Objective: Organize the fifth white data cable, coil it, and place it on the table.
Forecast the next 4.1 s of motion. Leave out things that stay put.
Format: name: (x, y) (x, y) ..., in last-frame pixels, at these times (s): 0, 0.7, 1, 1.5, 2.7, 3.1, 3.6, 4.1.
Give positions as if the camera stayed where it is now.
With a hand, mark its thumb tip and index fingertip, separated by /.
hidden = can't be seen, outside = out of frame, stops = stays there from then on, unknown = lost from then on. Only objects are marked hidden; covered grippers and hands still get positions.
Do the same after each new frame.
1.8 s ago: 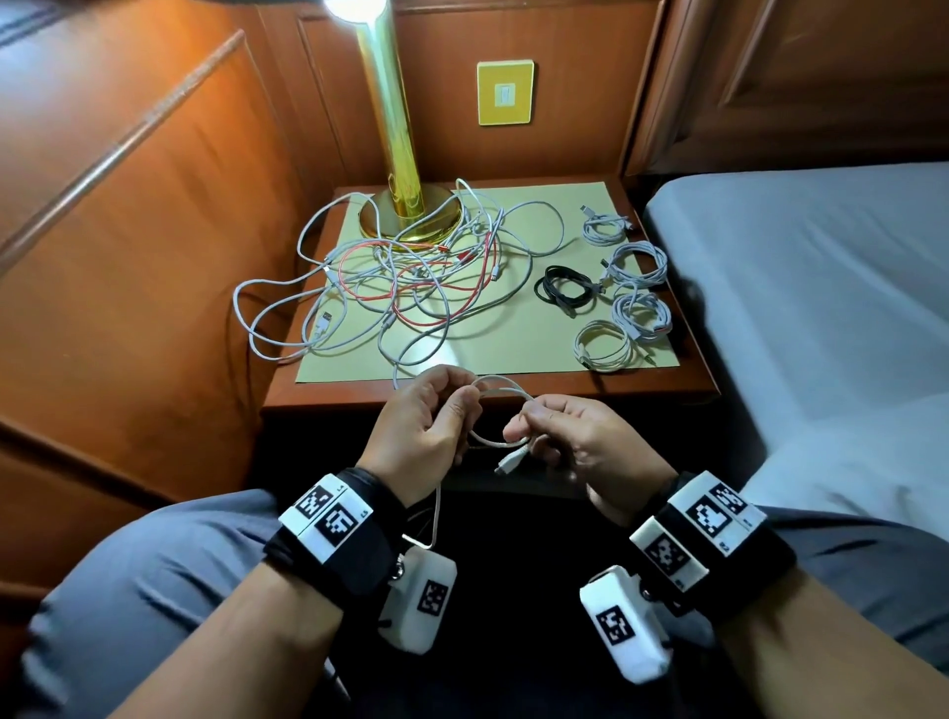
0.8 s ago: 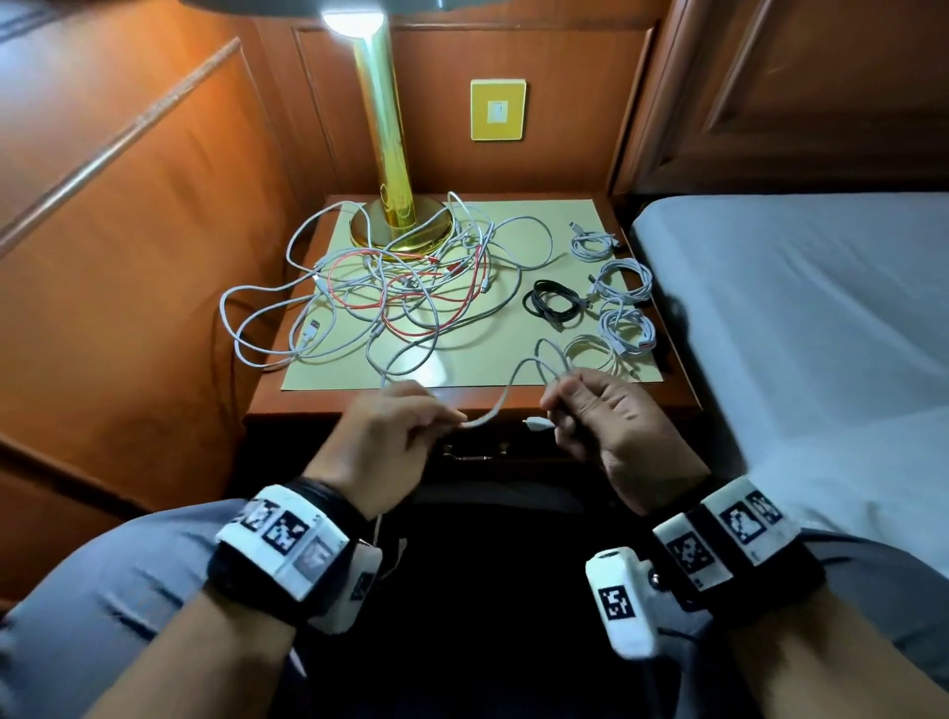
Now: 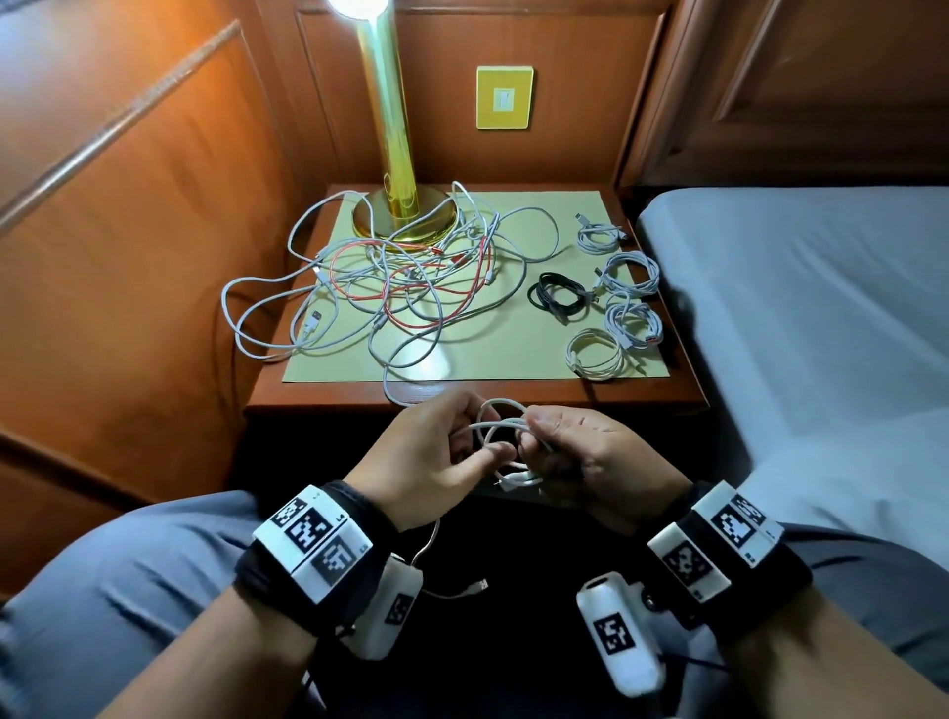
white data cable: (504, 430) (493, 437) (508, 418) (588, 346) (497, 429) (552, 367) (543, 371) (503, 440)
left hand: (508, 448)/(494, 433) (480, 392)/(467, 438) (486, 390)/(486, 430) (438, 401)/(455, 400) (493, 402)/(481, 428) (422, 382)/(444, 383) (476, 443)/(479, 444) (474, 415)/(480, 392)
right hand: (528, 406)/(538, 446) (522, 405)/(517, 442) (551, 376)/(562, 425) (638, 327)/(625, 368) (523, 398)/(538, 440) (599, 342)/(601, 387) (571, 366)/(564, 403) (524, 408)/(537, 447)

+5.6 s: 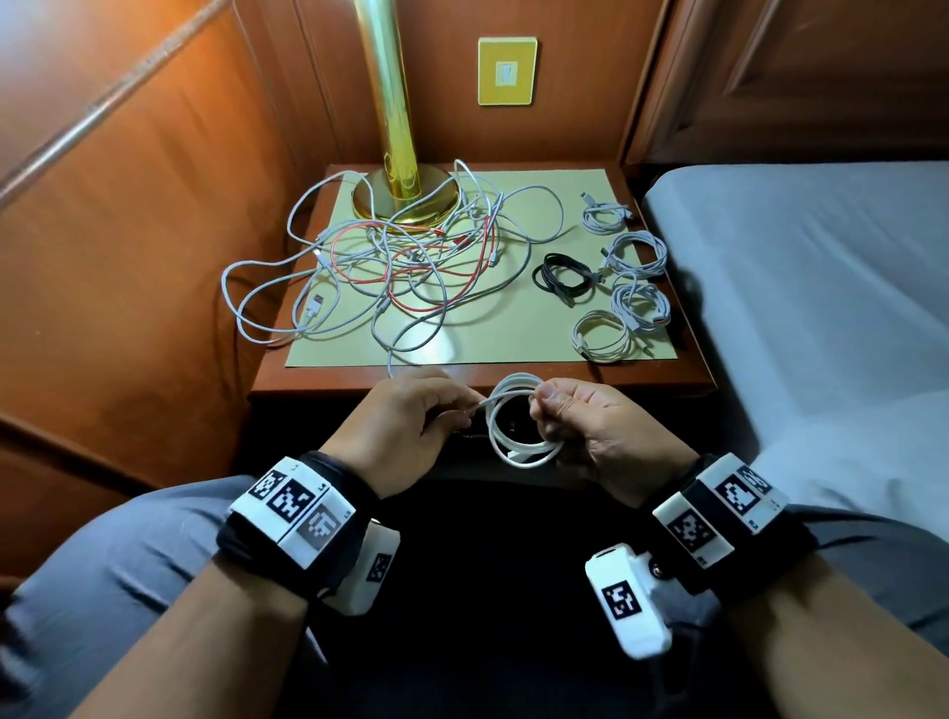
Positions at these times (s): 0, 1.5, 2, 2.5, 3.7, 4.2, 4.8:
white data cable: (519, 420) (514, 389) (530, 381) (518, 382) (508, 381) (524, 401) (523, 400)
left hand: (462, 416)/(483, 403) (480, 358)/(488, 354) (487, 394)/(479, 383) (507, 411)/(520, 398) (478, 373)/(477, 354) (457, 364)/(462, 352) (480, 374)/(494, 369)
right hand: (536, 382)/(536, 414) (546, 364)/(539, 392) (560, 353)/(552, 384) (553, 357)/(542, 382) (535, 380)/(525, 389) (548, 352)/(550, 393) (557, 352)/(561, 392)

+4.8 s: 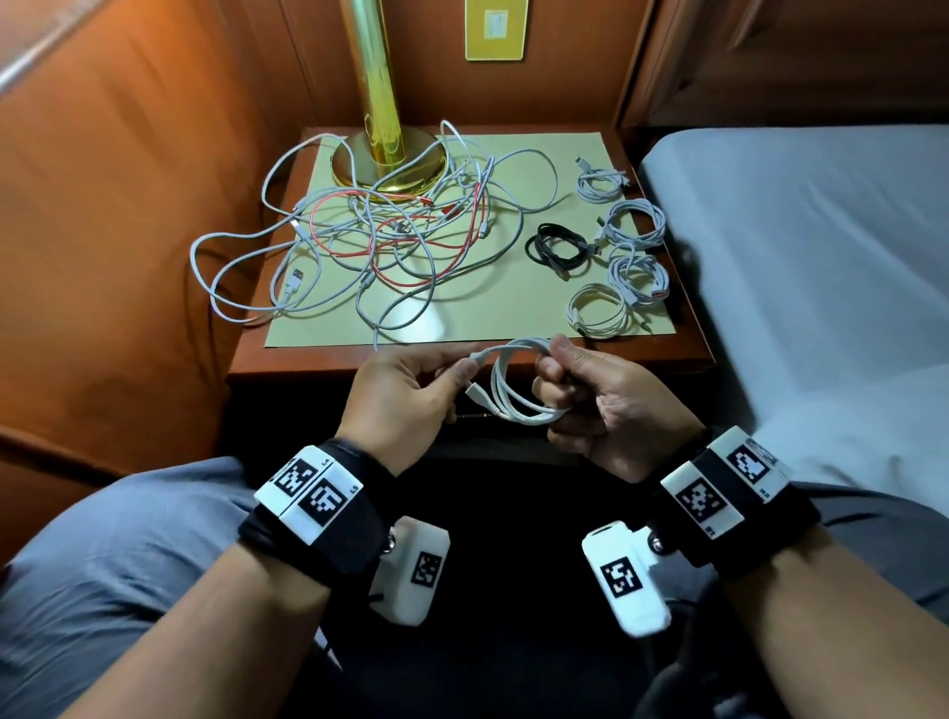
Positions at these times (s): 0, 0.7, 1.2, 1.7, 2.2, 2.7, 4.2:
white data cable: (519, 381) (506, 369) (501, 370) (506, 367) (493, 376) (493, 381) (505, 362)
left hand: (472, 354)/(487, 348) (487, 359)/(504, 370) (486, 365)/(500, 360) (513, 366)/(498, 360) (478, 338)/(479, 336) (483, 350)/(482, 343) (468, 345)/(462, 345)
right hand: (554, 330)/(559, 372) (541, 342)/(525, 375) (528, 348)/(518, 371) (540, 341)/(527, 366) (518, 367)/(507, 365) (521, 369)/(515, 368) (527, 356)/(520, 348)

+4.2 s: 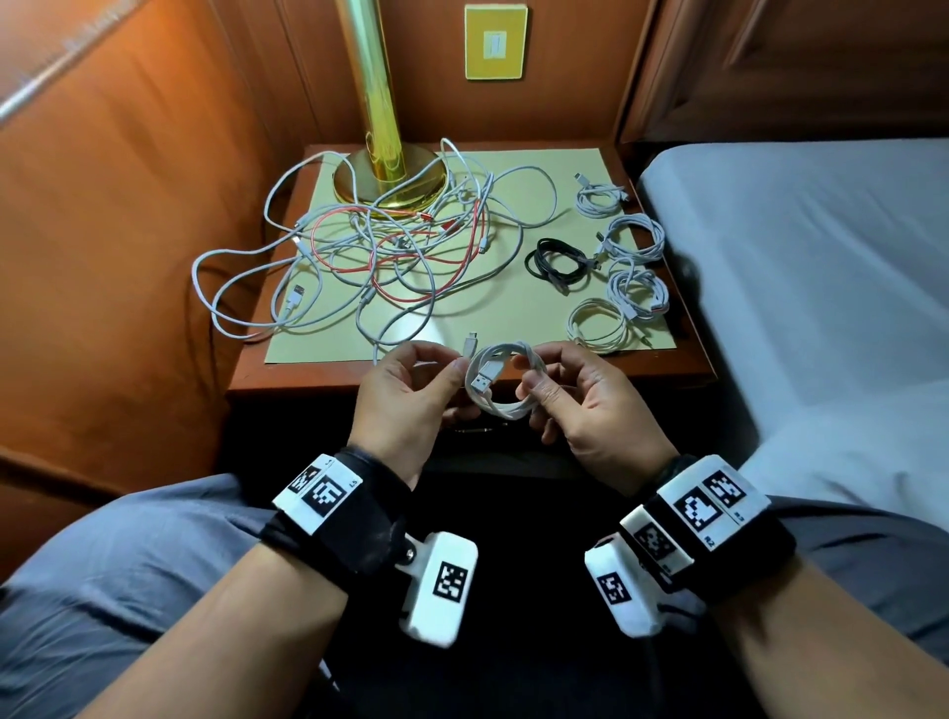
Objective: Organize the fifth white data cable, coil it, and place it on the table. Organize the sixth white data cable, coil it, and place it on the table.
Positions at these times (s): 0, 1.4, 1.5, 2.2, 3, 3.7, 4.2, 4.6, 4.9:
white data cable: (504, 379) (505, 389) (501, 386) (506, 389) (514, 300) (596, 175) (566, 201) (559, 207) (553, 211)
left hand: (467, 362)/(460, 363) (478, 368)/(502, 370) (468, 362)/(492, 355) (484, 357)/(492, 345) (513, 276)/(514, 262) (523, 255)/(512, 271) (502, 236)/(477, 240) (526, 213)/(529, 225) (376, 155)/(389, 157)
right hand: (526, 373)/(519, 365) (518, 377)/(507, 360) (516, 376)/(507, 362) (509, 405)/(513, 381) (528, 294)/(540, 277) (626, 176)/(627, 170) (596, 199)/(591, 201) unknown

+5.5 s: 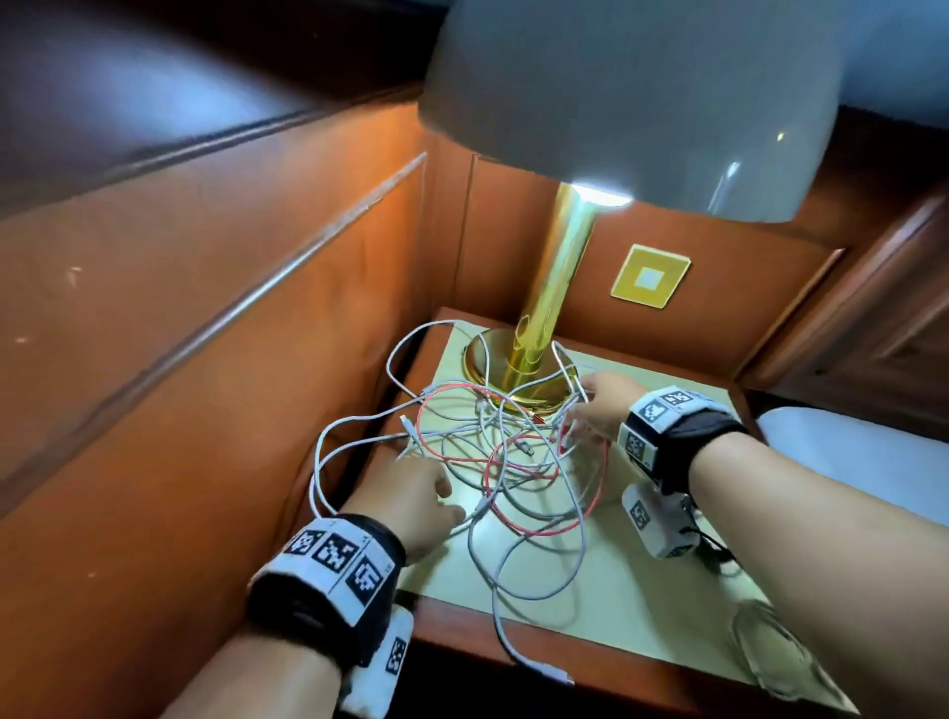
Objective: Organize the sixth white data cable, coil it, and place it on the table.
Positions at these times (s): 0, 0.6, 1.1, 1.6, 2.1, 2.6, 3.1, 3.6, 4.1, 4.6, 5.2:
grey-white data cable: (526, 537) (526, 537) (526, 537) (545, 527) (604, 505) (560, 503) (677, 494) (613, 539) (647, 507) (649, 448) (836, 315)
left hand: (463, 506)/(447, 496) (476, 531)/(465, 533) (580, 573)/(517, 578) (505, 472)/(493, 498) (498, 466)/(444, 376) (583, 553)/(559, 531) (538, 485)/(527, 496) (446, 401)/(460, 425) (418, 405)/(439, 421) (435, 384)/(444, 418) (553, 520)/(532, 437)
right hand: (573, 412)/(575, 411) (604, 394)/(650, 398) (605, 573)/(613, 560) (590, 549)/(584, 523) (633, 496)/(626, 491) (653, 559)/(633, 588) (737, 494)/(735, 470) (547, 612)/(531, 555) (641, 516)/(671, 490) (670, 453)/(662, 441) outside

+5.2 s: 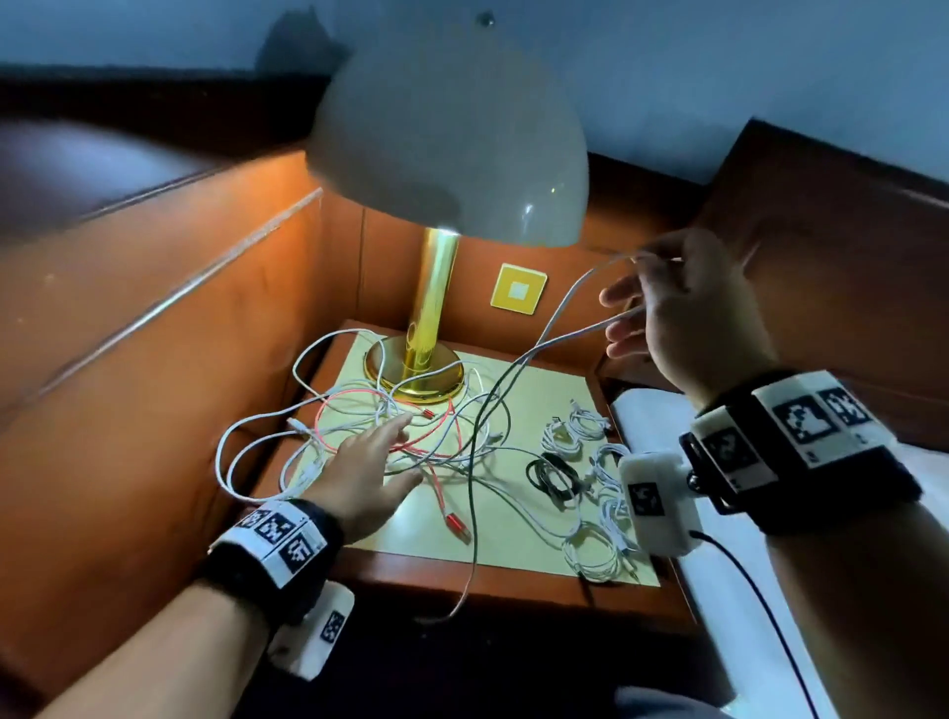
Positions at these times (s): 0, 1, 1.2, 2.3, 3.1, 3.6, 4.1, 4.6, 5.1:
grey-white data cable: (571, 304) (506, 203) (463, 220) (672, 705) (504, 555) (530, 563) (549, 518) (566, 630) (564, 636)
tangle of red and white cables: (378, 420) (409, 397) (373, 398) (408, 463) stops
left hand: (423, 468)/(408, 411) (379, 264)/(397, 284) (340, 206)/(355, 218) (674, 518)/(617, 598) (495, 571)/(462, 634) (519, 538)/(506, 590) (493, 530)/(480, 543) (561, 624)/(554, 632) (566, 601)/(539, 635)
right hand: (646, 255)/(636, 257) (669, 202)/(644, 201) (597, 284)/(582, 277) (775, 585)/(797, 468) (572, 603)/(550, 613) (604, 592)/(588, 630) (708, 560)/(686, 536) (587, 620)/(564, 611) (578, 597)/(576, 624)

